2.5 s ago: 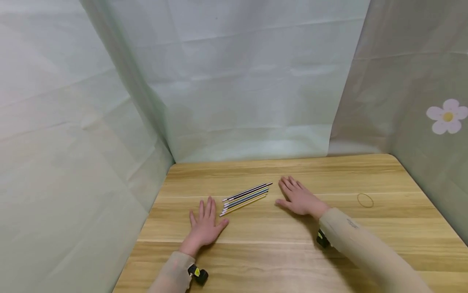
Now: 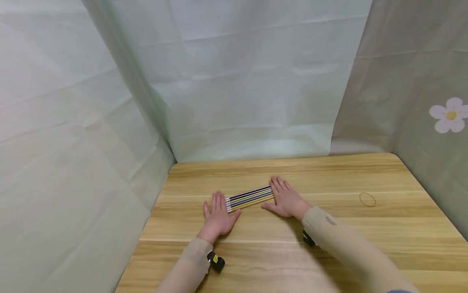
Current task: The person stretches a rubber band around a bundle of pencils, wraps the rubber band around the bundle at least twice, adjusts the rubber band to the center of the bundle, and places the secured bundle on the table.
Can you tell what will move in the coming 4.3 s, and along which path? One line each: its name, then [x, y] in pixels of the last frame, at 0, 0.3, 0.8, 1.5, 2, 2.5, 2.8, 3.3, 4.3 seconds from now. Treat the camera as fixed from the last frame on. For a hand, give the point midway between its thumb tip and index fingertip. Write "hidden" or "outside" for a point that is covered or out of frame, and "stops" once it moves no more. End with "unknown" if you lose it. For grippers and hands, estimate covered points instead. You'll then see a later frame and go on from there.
left hand: [223, 202] [224, 201] [223, 201] [238, 204] stops
right hand: [258, 193] [261, 196] [261, 195] [249, 201] [249, 201] [250, 204] [252, 207] [252, 207] [252, 203]

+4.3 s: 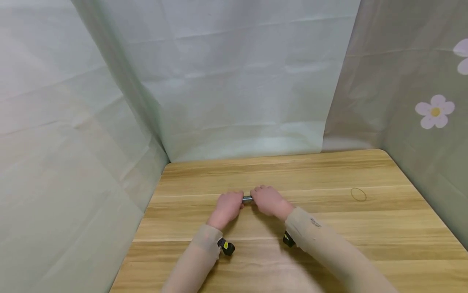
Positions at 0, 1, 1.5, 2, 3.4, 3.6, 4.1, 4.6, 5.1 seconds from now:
left hand: [233, 204] [242, 197] [238, 196] stops
right hand: [247, 201] [255, 194] [264, 191] [261, 190] [260, 195] stops

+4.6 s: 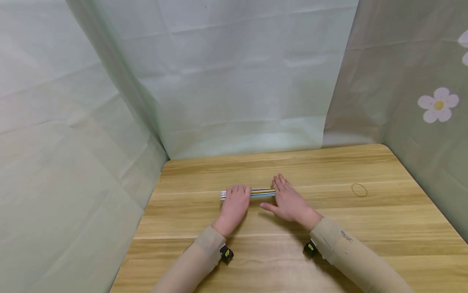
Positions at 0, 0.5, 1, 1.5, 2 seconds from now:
right hand: [260, 193] [260, 192] [259, 189] [280, 191] [309, 185]

